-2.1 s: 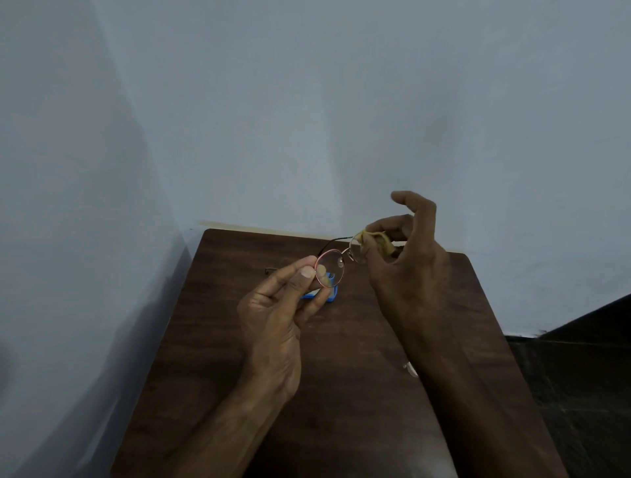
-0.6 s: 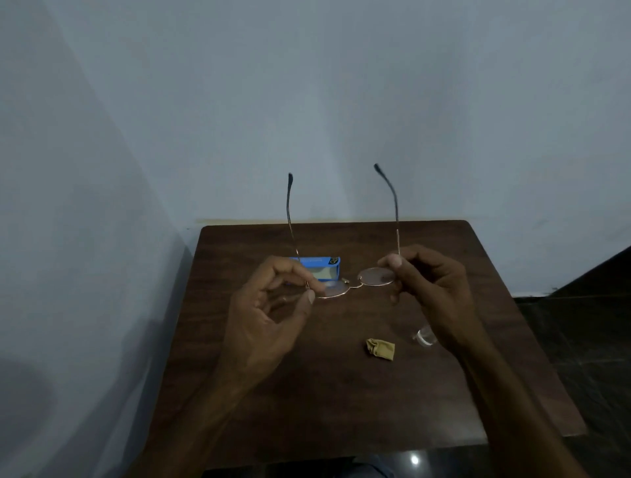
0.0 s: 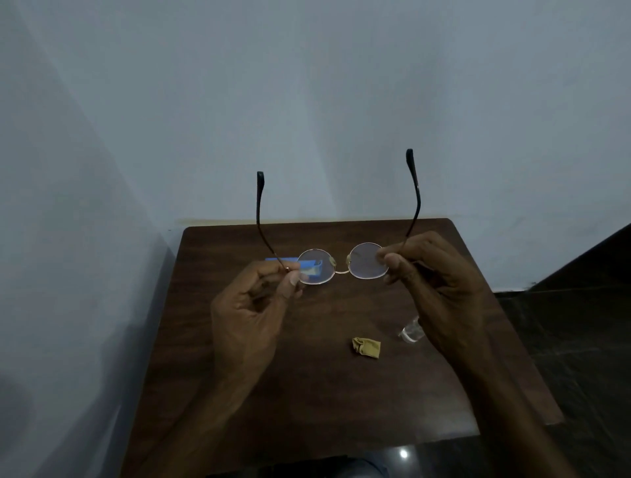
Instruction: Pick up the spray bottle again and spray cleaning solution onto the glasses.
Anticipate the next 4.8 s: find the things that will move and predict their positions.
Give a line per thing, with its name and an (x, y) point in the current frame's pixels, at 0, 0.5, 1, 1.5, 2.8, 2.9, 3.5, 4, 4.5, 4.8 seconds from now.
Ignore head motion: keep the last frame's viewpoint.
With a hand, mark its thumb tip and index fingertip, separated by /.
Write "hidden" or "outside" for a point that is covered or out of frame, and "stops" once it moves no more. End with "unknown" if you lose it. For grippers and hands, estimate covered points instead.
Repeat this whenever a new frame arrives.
wire-rimmed glasses: (342, 270) (368, 264) (396, 264) (397, 260) (324, 256) (320, 259) (314, 269) (305, 275) (306, 300) (308, 297)
clear spray bottle with black nozzle: (412, 331) (412, 331) (421, 327) (442, 317) (358, 277) (350, 279) (358, 284) (380, 308) (410, 323) (410, 323)
left hand: (293, 274)/(293, 261) (327, 272)/(328, 260) (360, 274)/(358, 264) (362, 272)/(360, 262) (299, 275)/(294, 262) (294, 280)/(289, 266) (276, 286)/(270, 272) (268, 288)/(263, 275) (269, 310)/(267, 300) (270, 308)/(267, 297)
right hand: (390, 258)/(387, 255) (452, 278)/(452, 259) (410, 334)/(421, 308) (439, 310)/(422, 294) (340, 299)/(326, 244) (333, 300)/(318, 247) (351, 300)/(344, 248) (366, 312)/(393, 261) (397, 321)/(409, 310) (396, 320)/(410, 308)

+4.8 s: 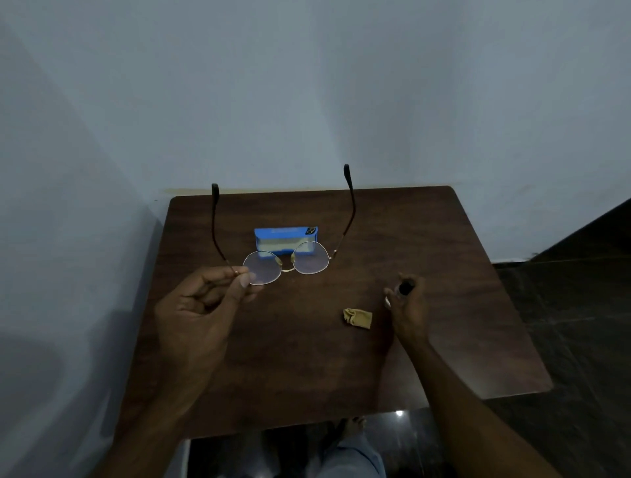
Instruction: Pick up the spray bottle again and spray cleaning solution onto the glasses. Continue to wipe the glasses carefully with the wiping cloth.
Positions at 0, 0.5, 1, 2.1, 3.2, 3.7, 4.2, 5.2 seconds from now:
wire-rimmed glasses: (287, 267) (297, 270) (299, 278) (289, 269) (283, 284) (279, 288) (285, 285) (261, 260)
yellow wiping cloth: (358, 317) (358, 317) (349, 319) (319, 292) (324, 293) (294, 290) (304, 272) (283, 253)
left hand: (246, 279)/(242, 267) (256, 280)/(251, 268) (260, 285)/(257, 276) (246, 276)/(238, 258) (291, 291)/(289, 293) (286, 294)/(284, 294) (290, 292)/(284, 308) (270, 269)/(263, 275)
right hand: (389, 291)/(403, 279) (379, 341)/(394, 327) (350, 320)/(350, 311) (321, 269)/(313, 277) (329, 299)/(330, 280) (290, 307)/(301, 285) (301, 286)/(307, 257) (293, 269)/(290, 223)

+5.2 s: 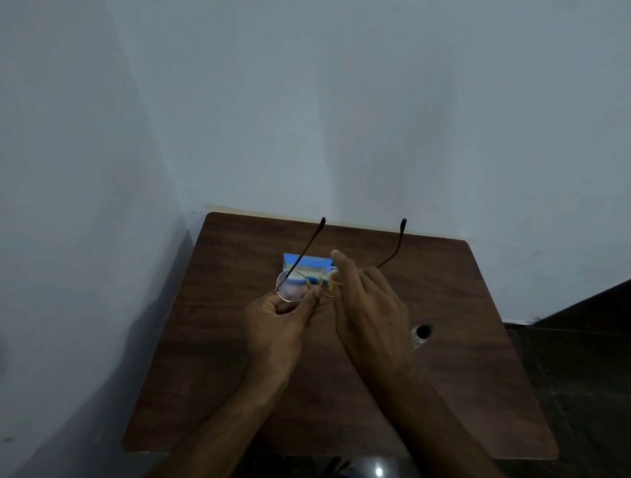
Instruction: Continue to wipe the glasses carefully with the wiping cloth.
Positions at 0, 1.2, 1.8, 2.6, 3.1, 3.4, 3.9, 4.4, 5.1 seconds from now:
wire-rimmed glasses: (314, 284) (332, 279) (343, 280) (370, 267) (374, 254) (385, 252) (368, 239) (369, 250) (361, 247)
yellow wiping cloth: (331, 281) (348, 285) (361, 270) (387, 270) (405, 251) (395, 239) (385, 247) (382, 245) (376, 245)
left hand: (320, 293)/(316, 298) (336, 285)/(330, 283) (345, 289)/(344, 286) (372, 275)/(367, 273) (379, 259)/(379, 259) (388, 258)/(389, 257) (381, 258)/(388, 265) (395, 258)/(396, 254) (382, 259)/(382, 246)
right hand: (338, 296)/(344, 255) (347, 289)/(355, 247) (360, 279)/(368, 231) (380, 277)/(393, 225) (404, 266)/(418, 213) (395, 259)/(401, 203) (376, 245)/(388, 203) (373, 245)/(388, 185) (375, 247)/(376, 192)

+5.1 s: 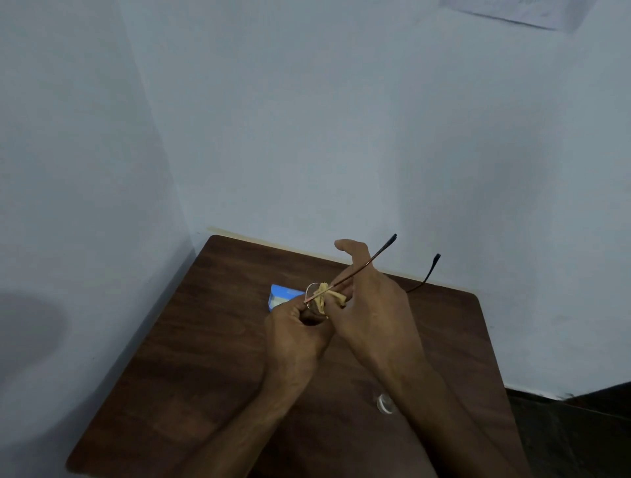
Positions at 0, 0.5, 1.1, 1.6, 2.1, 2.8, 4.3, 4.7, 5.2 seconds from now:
wire-rimmed glasses: (314, 295) (310, 294) (303, 289) (306, 293) (309, 291) (300, 290) (321, 284) (337, 276) (330, 273)
yellow wiping cloth: (326, 296) (305, 289) (298, 305) (298, 290) (305, 287) (303, 307) (341, 294) (356, 281) (341, 279)
left hand: (340, 310)/(338, 296) (334, 307)/(329, 303) (319, 305)/(321, 296) (324, 308)/(320, 300) (324, 307)/(323, 301) (304, 309)/(313, 316) (324, 289)/(323, 290) (301, 280)/(297, 265) (300, 281)/(297, 266)
right hand: (327, 297)/(332, 239) (302, 286)/(321, 230) (297, 301)/(315, 240) (294, 285)/(317, 234) (299, 283)/(318, 237) (290, 312)/(304, 271) (350, 298)/(345, 285) (369, 278)/(368, 269) (351, 295)/(351, 269)

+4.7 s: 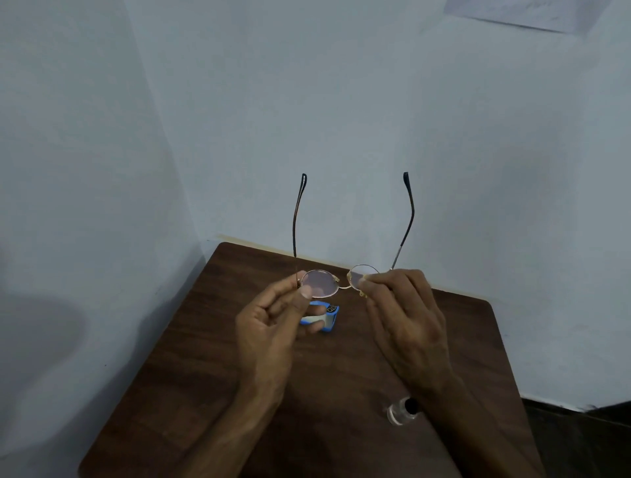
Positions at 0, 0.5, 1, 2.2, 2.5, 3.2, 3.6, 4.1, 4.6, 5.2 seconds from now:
wire-rimmed glasses: (343, 286) (336, 283) (333, 282) (337, 287) (333, 285) (338, 292) (343, 292) (334, 302) (335, 305) (332, 308)
yellow wiping cloth: (363, 292) (347, 288) (337, 288) (336, 304) (332, 302) (334, 304) (342, 318) (362, 292) (350, 293) (348, 305)
left hand: (307, 291)/(303, 275) (306, 292)/(303, 276) (315, 297)/(308, 285) (318, 307)/(309, 295) (314, 305)/(306, 296) (314, 311)/(305, 298) (320, 314)/(312, 299) (314, 311)/(297, 292) (313, 313)/(300, 294) (312, 315)/(301, 296)
right hand: (376, 288)/(375, 278) (358, 306)/(358, 278) (341, 305)/(345, 287) (339, 299)/(343, 293) (342, 299)/(335, 294) (339, 304)/(348, 287) (346, 298)/(352, 297) (361, 300)/(364, 283) (352, 331)/(358, 299) (348, 330)/(350, 305)

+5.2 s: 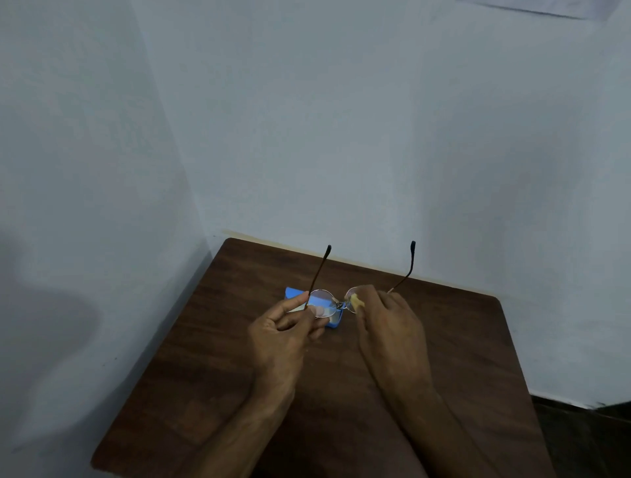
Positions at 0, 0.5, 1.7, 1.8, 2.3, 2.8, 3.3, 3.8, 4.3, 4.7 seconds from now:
wire-rimmed glasses: (340, 305) (319, 292) (327, 302) (330, 301) (342, 302) (337, 304) (343, 300) (335, 294) (321, 300) (321, 303)
yellow wiping cloth: (356, 302) (328, 297) (321, 301) (328, 301) (323, 310) (350, 306) (358, 295) (361, 286) (323, 281) (320, 282)
left hand: (320, 311)/(309, 292) (319, 311)/(312, 295) (326, 320)/(320, 299) (326, 320)/(319, 300) (313, 311)/(313, 299) (316, 311)/(306, 296) (324, 313)/(312, 288) (314, 309)/(312, 282) (309, 309)/(296, 292) (314, 305)/(311, 288)
right hand: (356, 326)/(358, 301) (328, 308)/(323, 296) (324, 319)/(320, 292) (330, 313)/(327, 280) (324, 325)/(321, 299) (353, 327)/(356, 302) (361, 315)/(363, 294) (362, 292)/(362, 279) (327, 297)/(330, 278) (329, 292)/(327, 284)

